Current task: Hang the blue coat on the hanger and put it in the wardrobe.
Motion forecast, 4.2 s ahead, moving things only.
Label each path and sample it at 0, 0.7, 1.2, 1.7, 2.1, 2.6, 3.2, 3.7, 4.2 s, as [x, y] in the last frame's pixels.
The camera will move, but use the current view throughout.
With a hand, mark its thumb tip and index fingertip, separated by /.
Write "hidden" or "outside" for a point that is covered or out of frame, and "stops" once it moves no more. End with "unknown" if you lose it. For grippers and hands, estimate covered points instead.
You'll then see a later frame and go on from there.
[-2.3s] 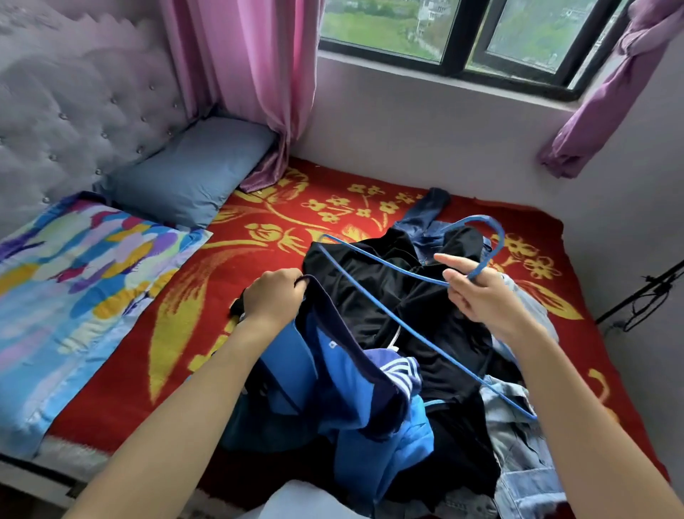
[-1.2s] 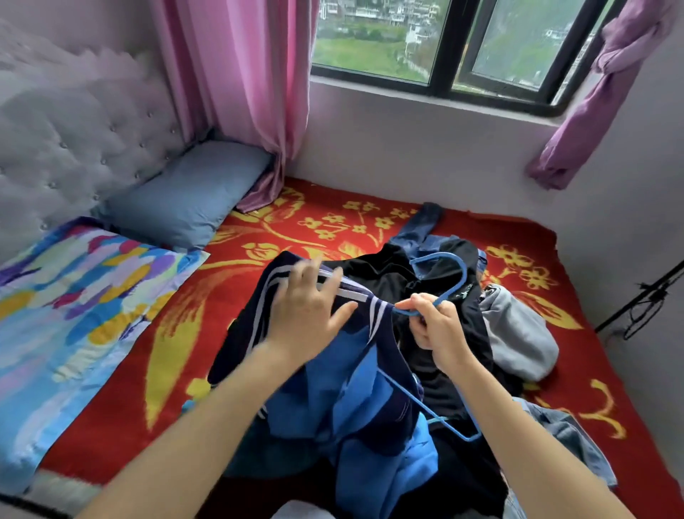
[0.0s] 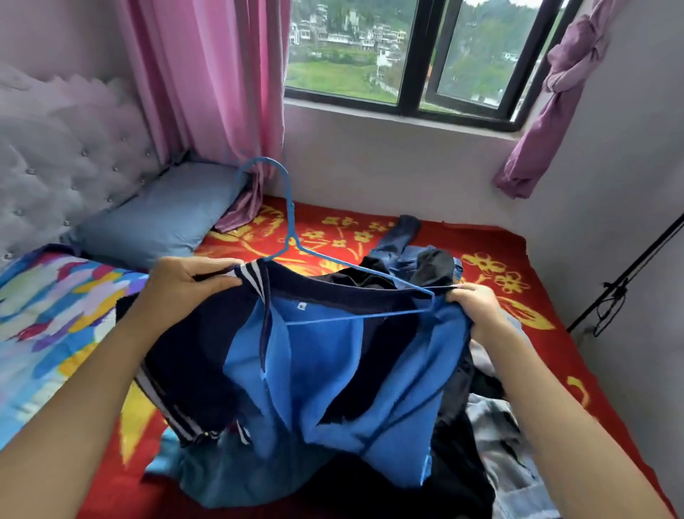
blue and navy jacket: [315, 369] [321, 324] [301, 323] [284, 319] [255, 332] [143, 401] outside hidden hidden
blue hanger: [294, 248] [258, 158] [254, 112] [231, 81] [187, 80] [5, 96] outside hidden hidden
left hand: [241, 283]/[247, 269] [211, 215]/[201, 198] [195, 171]/[181, 142] [148, 140]/[152, 135] [124, 143]/[116, 107] outside unknown
right hand: [445, 302]/[441, 294] [497, 164]/[501, 157] [408, 167]/[444, 203] [422, 183]/[418, 186] [334, 145]/[370, 185] [263, 125]/[319, 162] outside/[5, 276] unknown

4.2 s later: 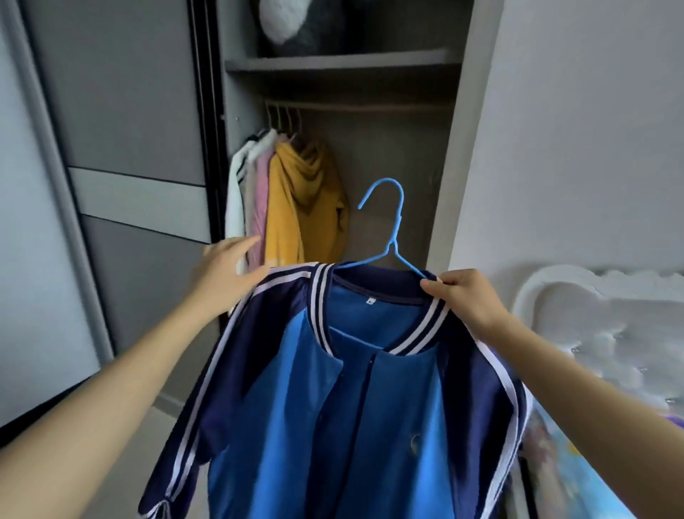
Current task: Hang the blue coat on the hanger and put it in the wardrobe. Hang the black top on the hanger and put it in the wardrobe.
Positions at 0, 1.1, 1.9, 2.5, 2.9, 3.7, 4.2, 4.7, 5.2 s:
blue and navy jacket: [353, 407] [327, 214] [294, 179] [293, 185] [298, 184] stops
blue hanger: [392, 248] [342, 154] [317, 115] [309, 127] [309, 129] [309, 129] [309, 129] hidden hidden
pink hanger: hidden hidden hidden hidden hidden [422, 144] [410, 138] [389, 132] [371, 216]
left hand: [275, 264]/[261, 235] [253, 183]/[251, 175] [217, 147]/[223, 126] [217, 146]/[221, 128] [244, 150]/[240, 140] [337, 184]/[340, 184] [348, 192]/[351, 189] [368, 217]/[365, 196] [378, 225]/[377, 206]
right hand: [420, 282]/[452, 296] [333, 179]/[335, 180] [308, 132]/[305, 132] [299, 142]/[298, 145] [316, 146]/[324, 155] [436, 174]/[440, 166] [430, 173]/[433, 165] [409, 173]/[406, 156] [395, 210]/[404, 212]

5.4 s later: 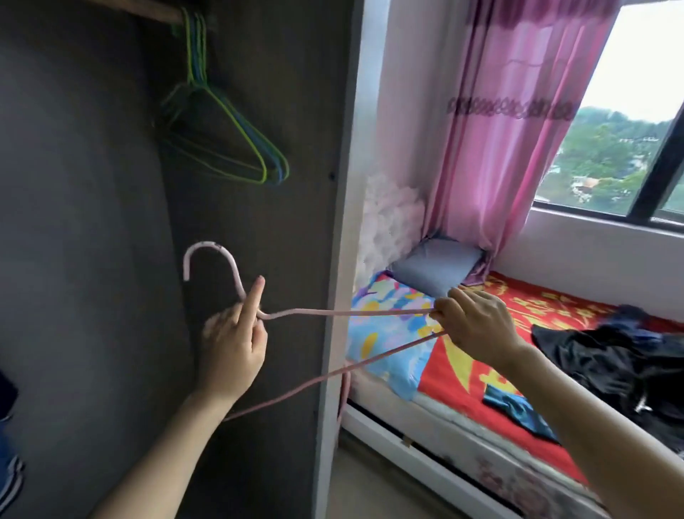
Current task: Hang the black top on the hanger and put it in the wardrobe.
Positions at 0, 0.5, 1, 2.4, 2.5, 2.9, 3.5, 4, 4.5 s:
pink hanger: [278, 326] [611, 437] outside outside outside outside outside outside outside
left hand: [261, 319]/[259, 273] [469, 441]/[477, 428] [634, 475]/[646, 469] outside outside/[671, 435] [674, 428]/[659, 421] outside/[680, 447] outside outside
right hand: [430, 298]/[440, 303] outside outside outside outside outside outside outside outside

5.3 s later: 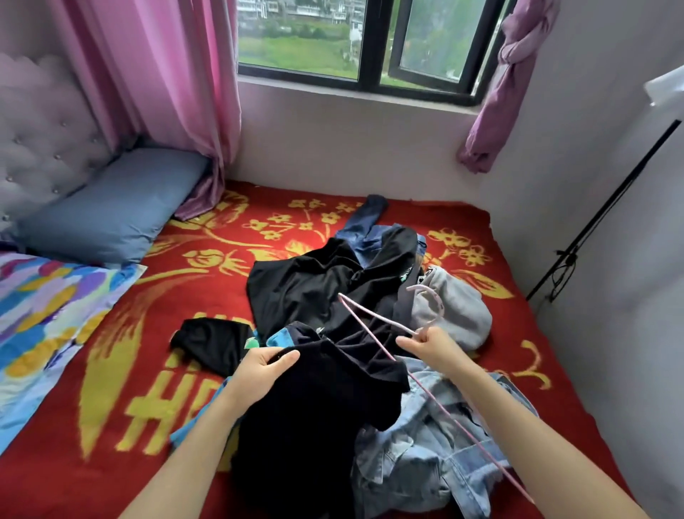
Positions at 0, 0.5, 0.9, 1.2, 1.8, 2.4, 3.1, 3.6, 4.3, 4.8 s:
pink hanger: [411, 340] [461, 332] [461, 359] [452, 362] [405, 340] [442, 307] [477, 298] [482, 310] [482, 299] [477, 297]
black knit top: [310, 423] [294, 430] [297, 434] [300, 437] [299, 433] [310, 393] [323, 332] [291, 330] [325, 334] [334, 340]
left hand: [299, 352]/[290, 376] [294, 343]/[302, 356] [297, 346]/[306, 352] [309, 356]/[318, 356] [378, 354]/[367, 354] [348, 319]/[347, 301] [281, 306]/[288, 302] [295, 161]/[306, 168] [327, 223]/[334, 228] [368, 237]/[362, 244]
right hand: [399, 340]/[422, 351] [471, 319]/[469, 333] [473, 345]/[472, 360] [452, 343]/[454, 360] [363, 319]/[377, 340] [454, 257]/[443, 296] [527, 267]/[503, 290] [528, 279]/[506, 304] [533, 267]/[507, 291] [516, 256]/[493, 285]

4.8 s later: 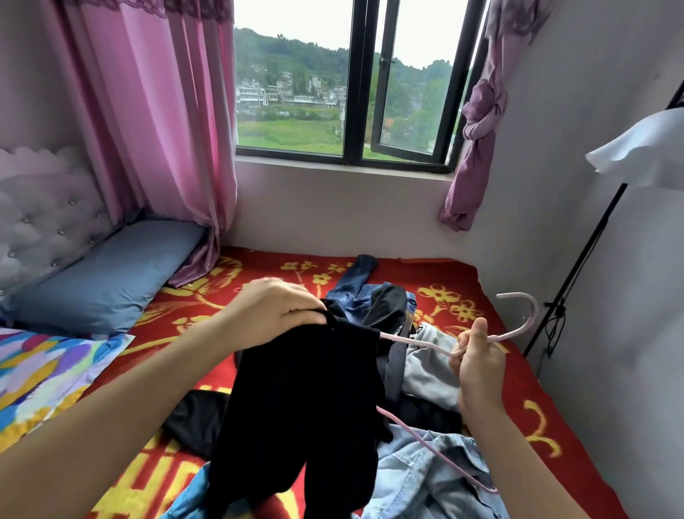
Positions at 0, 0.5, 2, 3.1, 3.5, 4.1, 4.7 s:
pink hanger: [449, 358] [432, 353] [394, 250] [264, 232] [234, 215] [207, 247] [228, 225]
black knit top: [305, 412] [294, 451] [300, 382] [288, 392] [186, 397] [173, 391] [223, 370]
left hand: [330, 307]/[330, 311] [351, 367]/[355, 355] [333, 250]/[327, 254] [200, 256]/[195, 283] [176, 250]/[194, 268] [180, 229]/[185, 247] [201, 214]/[192, 246]
right hand: [481, 316]/[462, 346] [415, 330]/[405, 366] [419, 333]/[415, 317] [527, 295]/[510, 315] [526, 212]/[453, 207] [427, 274]/[387, 274] [303, 380]/[327, 371]

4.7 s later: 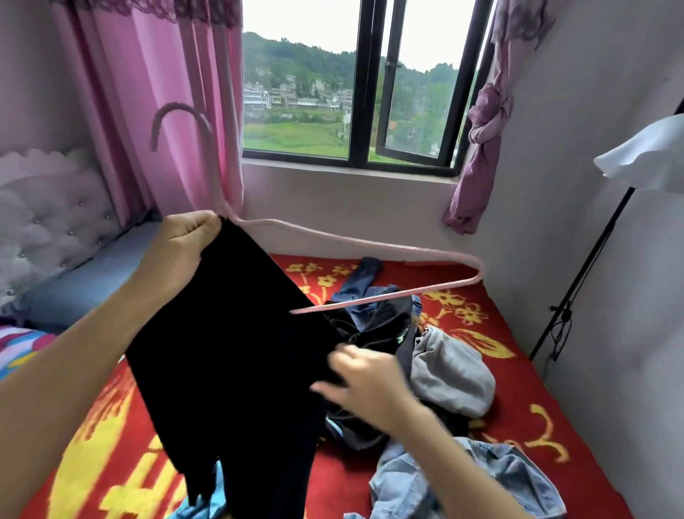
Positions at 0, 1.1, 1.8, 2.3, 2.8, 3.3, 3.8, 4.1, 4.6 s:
pink hanger: [246, 227] [257, 216] [271, 205] [321, 242] [260, 264] [336, 280] [307, 267] [262, 301] outside
black knit top: [240, 369] [321, 358] [335, 360] [318, 378] [319, 395] [297, 397] [292, 399] [260, 418] outside
left hand: [220, 217]/[211, 248] [223, 202]/[214, 223] [241, 198]/[234, 220] [286, 234]/[270, 262] [221, 266]/[217, 294] [222, 257]/[202, 287] [190, 281]/[170, 308] [107, 325]/[84, 359] unknown
right hand: [318, 380]/[341, 372] [415, 294]/[417, 251] [465, 258]/[458, 275] [379, 294]/[383, 319] [366, 302]/[371, 288] [323, 278]/[322, 305] [295, 257]/[302, 287] [241, 296]/[259, 327] outside

